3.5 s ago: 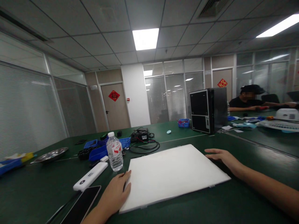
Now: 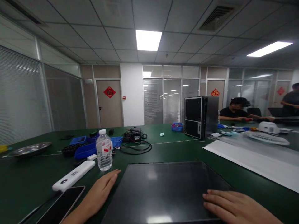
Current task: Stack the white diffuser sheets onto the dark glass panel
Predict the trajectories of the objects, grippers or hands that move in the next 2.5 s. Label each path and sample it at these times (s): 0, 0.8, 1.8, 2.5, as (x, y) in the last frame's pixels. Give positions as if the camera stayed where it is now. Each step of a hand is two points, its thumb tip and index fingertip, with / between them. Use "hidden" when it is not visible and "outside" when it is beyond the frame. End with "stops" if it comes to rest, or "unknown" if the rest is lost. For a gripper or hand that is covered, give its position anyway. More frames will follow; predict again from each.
dark glass panel: (166, 192) (162, 183) stops
translucent diffuser sheet: (259, 160) (271, 165) (159, 183) (161, 180)
left hand: (116, 174)/(121, 171) (117, 181)/(118, 173) stops
right hand: outside/(204, 206) (232, 159)/(227, 156) (191, 186)/(190, 186) (197, 213)/(182, 191)

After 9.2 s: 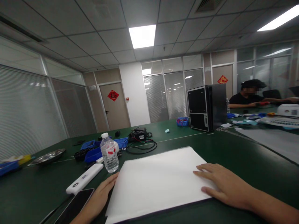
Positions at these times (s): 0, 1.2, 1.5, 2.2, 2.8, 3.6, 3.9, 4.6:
dark glass panel: hidden hidden hidden hidden hidden hidden (173, 205) (172, 186)
opaque white sheet: (161, 180) (159, 184) (159, 184) (159, 184) (159, 184) (164, 182) (165, 177) (165, 170)
translucent diffuser sheet: (277, 142) (277, 142) hidden hidden (161, 182) (164, 182) (165, 177) (166, 169)
left hand: (115, 178)/(119, 174) (118, 188)/(120, 182) (117, 189)/(121, 182) (114, 193)/(119, 183) (116, 186)/(119, 178) (120, 191)/(122, 178) (120, 191)/(122, 178) (117, 190)/(123, 175)

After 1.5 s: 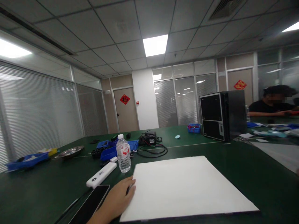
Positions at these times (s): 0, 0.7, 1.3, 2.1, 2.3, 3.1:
dark glass panel: hidden hidden hidden hidden (189, 211) (188, 191)
opaque white sheet: (180, 187) (180, 187) (180, 187) (179, 186) (181, 181) (181, 174)
translucent diffuser sheet: hidden hidden (177, 186) (179, 187) (180, 181) (181, 174)
left hand: (135, 187)/(137, 181) (132, 190)/(135, 181) (134, 184)/(135, 177) (136, 189)/(137, 177) (137, 189)/(138, 178) (135, 188)/(139, 175)

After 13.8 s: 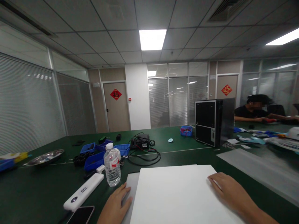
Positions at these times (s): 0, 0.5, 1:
opaque white sheet: (182, 196) (173, 196) (173, 198)
translucent diffuser sheet: (262, 171) (262, 171) (276, 184)
right hand: (210, 180)/(208, 181) (218, 177)/(212, 172) (246, 182)/(242, 180)

